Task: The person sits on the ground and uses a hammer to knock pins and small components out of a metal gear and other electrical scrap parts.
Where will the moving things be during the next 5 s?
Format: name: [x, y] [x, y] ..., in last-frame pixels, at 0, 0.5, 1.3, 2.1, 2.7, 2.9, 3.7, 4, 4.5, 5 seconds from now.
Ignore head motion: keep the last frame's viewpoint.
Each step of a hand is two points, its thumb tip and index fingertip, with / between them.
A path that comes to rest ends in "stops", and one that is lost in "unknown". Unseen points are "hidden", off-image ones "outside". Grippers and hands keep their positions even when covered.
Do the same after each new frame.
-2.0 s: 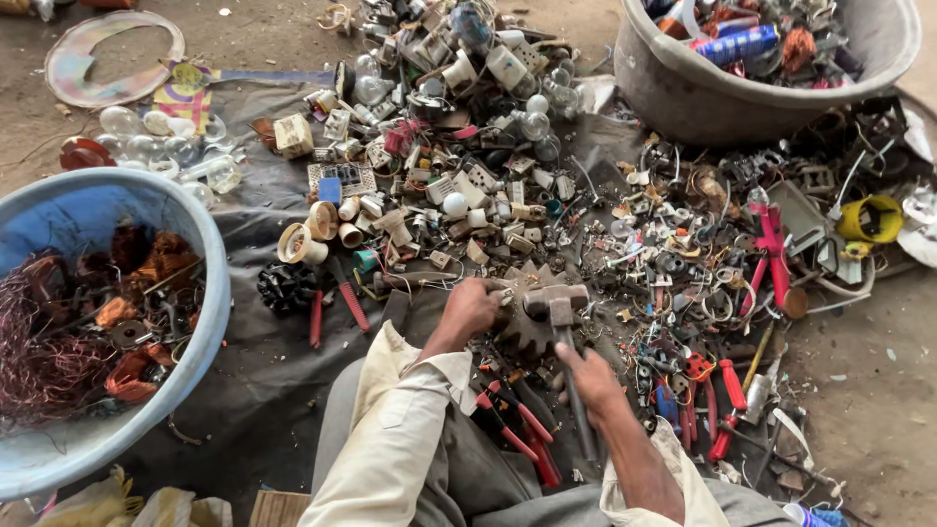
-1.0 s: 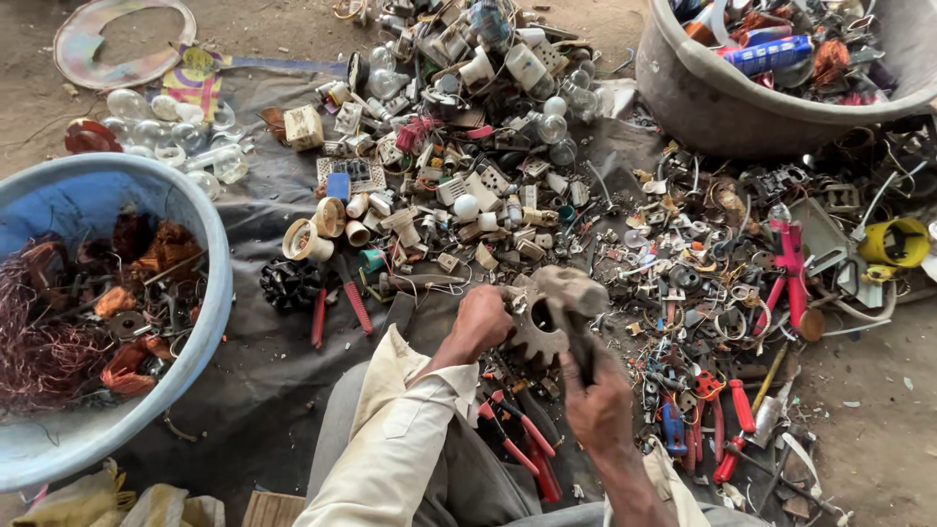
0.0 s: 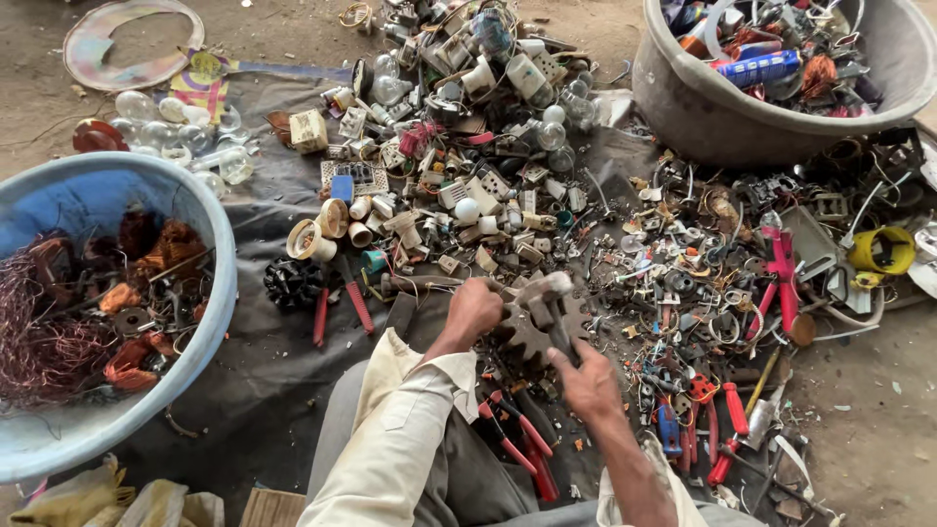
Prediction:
metal hammer: [558, 325] [573, 326] [581, 341] [581, 340] [578, 336] [580, 336] [552, 338] [575, 332] [569, 329] [585, 323]
small electrical part with metal pins: [508, 297] hidden hidden [524, 305] [533, 291] [522, 298] stops
left hand: [494, 296]/[500, 290] [485, 274]/[491, 273] [478, 263]/[482, 260] [508, 315]/[519, 291] [508, 298]/[540, 292] [506, 307]/[511, 292] [509, 317]/[512, 306] [507, 312]/[523, 296] [475, 279]/[474, 255] [491, 282]/[496, 272]
right hand: [553, 351]/[559, 353] [570, 348]/[565, 360] [569, 353]/[565, 366] [568, 352]/[564, 362] [567, 352]/[562, 362] [566, 354]/[563, 364] [556, 369]/[577, 338] [566, 362]/[587, 335] [555, 361]/[567, 331] [576, 357]/[574, 351]

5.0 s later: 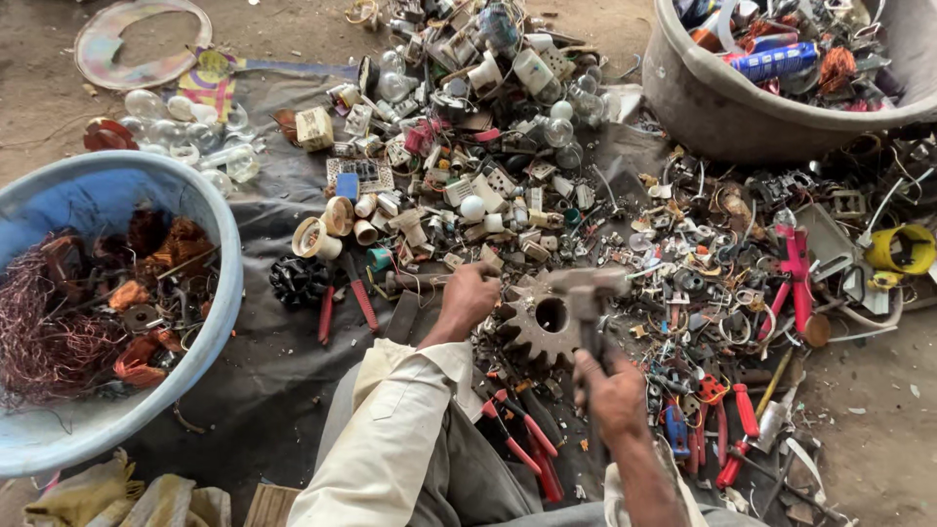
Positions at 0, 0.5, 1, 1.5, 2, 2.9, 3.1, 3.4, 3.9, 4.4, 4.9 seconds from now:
metal hammer: [589, 322] [585, 332] [559, 327] [560, 326] [565, 329] [550, 328] [554, 326] [625, 331] [631, 333] [626, 336] [608, 321]
left hand: [494, 281]/[500, 271] [521, 307]/[528, 293] [513, 307]/[517, 296] [509, 304]/[519, 296] [514, 307]/[516, 300] [513, 313]/[510, 305] [510, 315]/[511, 303] [504, 304]/[513, 297] [501, 306]/[503, 304] stops
right hand: [579, 357]/[578, 350] [576, 352]/[572, 352] [552, 364]/[568, 350] [553, 358]/[568, 339] [561, 366]/[582, 343] [554, 364]/[572, 338] [554, 361]/[570, 338] [584, 357]/[607, 323] [589, 361]/[613, 329] [587, 363]/[608, 334] [582, 354]/[608, 321]

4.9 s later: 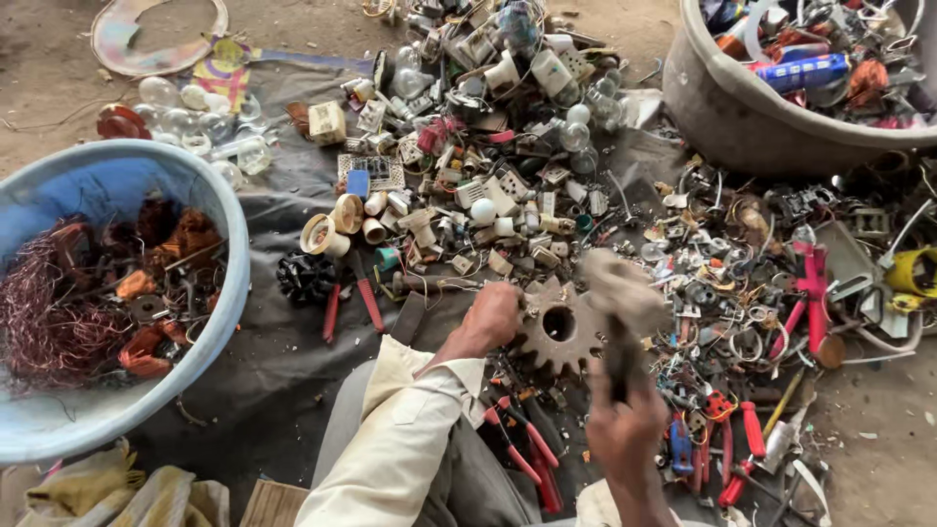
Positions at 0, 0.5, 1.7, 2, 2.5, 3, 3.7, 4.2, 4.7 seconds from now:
metal hammer: [621, 334] [586, 324] [555, 333] [571, 329] [584, 350] [583, 318] [600, 344] stops
small electrical part with metal pins: [527, 305] [527, 303] [516, 304] [523, 305] [517, 301] hidden hidden hidden [586, 372]
left hand: [512, 314]/[517, 308] [514, 309]/[518, 308] [515, 313]/[506, 310] [515, 306]/[509, 308] [511, 286]/[511, 290] [483, 239]/[482, 234] [470, 221]/[470, 223] [443, 253]/[447, 238] [583, 373]/[593, 348]
right hand: [592, 366]/[621, 334] [575, 361]/[595, 336] [556, 369]/[574, 345] [562, 367]/[585, 338] [573, 373]/[586, 362] [531, 309]/[541, 303] [551, 328]/[549, 328] [397, 287]/[398, 268] [599, 382]/[595, 364]

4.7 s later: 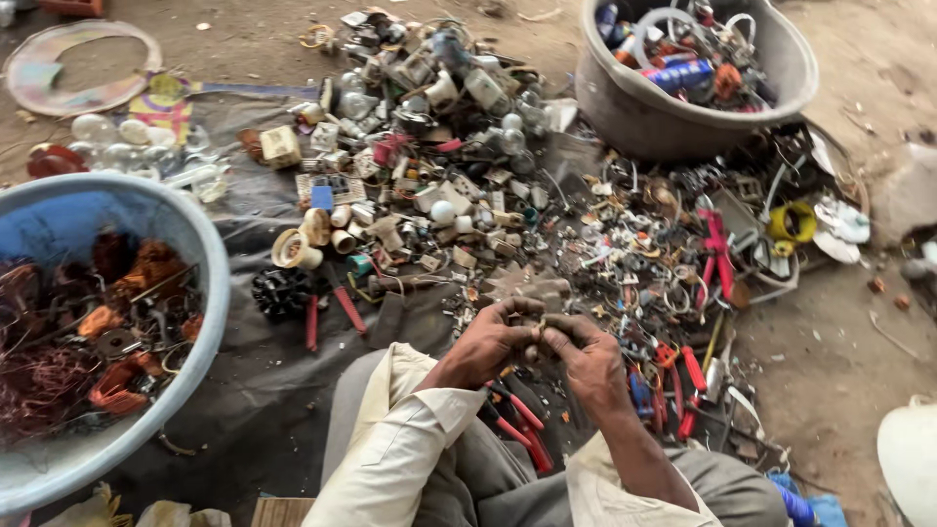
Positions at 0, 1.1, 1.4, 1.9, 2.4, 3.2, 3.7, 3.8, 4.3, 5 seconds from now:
small electrical part with metal pins: [537, 328] [537, 328] [537, 329] [535, 330] [511, 304] [507, 290] [493, 283] [491, 280] [485, 289] [489, 295]
left hand: [535, 328]/[540, 308] [523, 320]/[531, 324] [526, 323]/[532, 328] [520, 325]/[527, 329] [517, 310]/[518, 307] [514, 293]/[517, 298] [502, 288]/[508, 290] [501, 281]/[505, 282] [487, 290]/[491, 288] [476, 293]/[481, 289]
right hand: [549, 332]/[544, 320] [546, 329]/[546, 329] [545, 329]/[537, 329] [544, 330]/[534, 331] [585, 289]/[585, 286] [562, 265]/[563, 261] [575, 252]/[578, 255] [575, 255]/[576, 257] [550, 341]/[563, 340] [539, 352]/[548, 332]

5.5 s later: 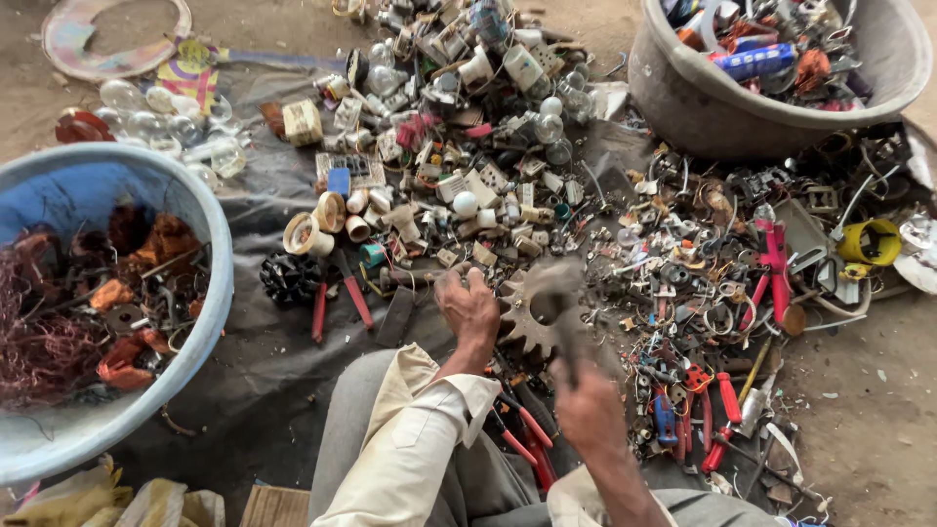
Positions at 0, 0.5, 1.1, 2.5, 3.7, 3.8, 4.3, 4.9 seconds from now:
metal hammer: [562, 319] [604, 318] [547, 325] [572, 327] [548, 326] [553, 317] [556, 331] [561, 328]
small electrical part with metal pins: [511, 297] [511, 297] hidden [518, 293] [504, 297] [510, 291] [514, 292] [548, 353]
left hand: [472, 273]/[469, 272] [466, 271]/[466, 274] [465, 269]/[466, 276] [513, 291]/[508, 285] [501, 292]/[504, 283] [508, 289]/[507, 283] [513, 298]/[508, 291] [539, 344]/[536, 343]
right hand: [562, 364]/[578, 334] [568, 364]/[596, 323] [555, 368]/[578, 332] [567, 379]/[579, 352] [554, 363]/[574, 328] [556, 366]/[575, 333] [550, 381]/[568, 356] [562, 362]/[553, 349]

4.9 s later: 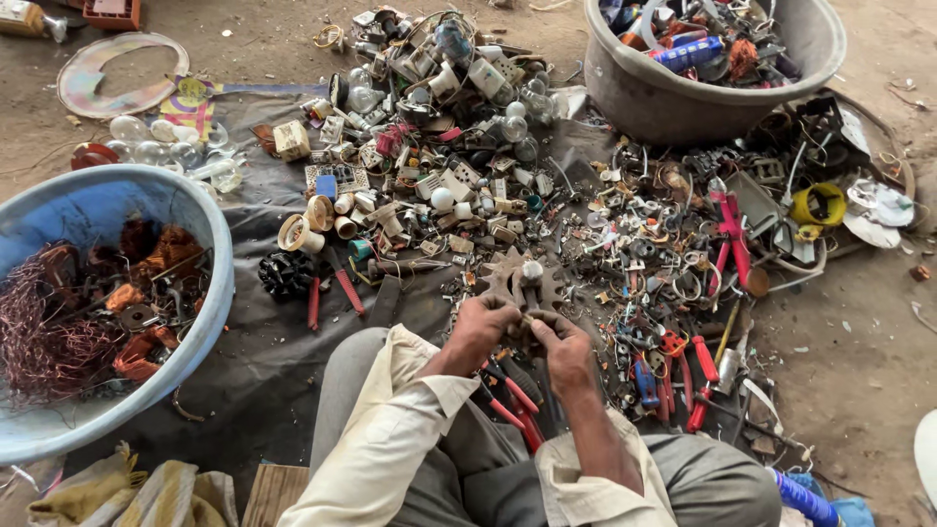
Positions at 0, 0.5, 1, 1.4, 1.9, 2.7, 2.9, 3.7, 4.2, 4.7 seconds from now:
small electrical part with metal pins: [524, 316] [529, 318] [529, 333] [529, 333] [530, 340] [537, 340] [542, 343] [540, 337] stops
left hand: [518, 312]/[516, 312] [520, 321]/[523, 315] [519, 335]/[518, 327] [519, 337]/[519, 328] [522, 342]/[523, 328] [526, 347]/[540, 338] [528, 346]/[542, 336] [530, 340]/[539, 334] [528, 335]/[526, 318] [525, 323]/[527, 326]
right hand: [537, 323]/[529, 313] [533, 322]/[528, 319] [535, 338]/[529, 334] [535, 341]/[528, 334] [542, 341]/[534, 340] [547, 341]/[542, 341] [553, 341]/[547, 341] [546, 347]/[543, 344] [546, 348]/[542, 335] [547, 344]/[546, 331]

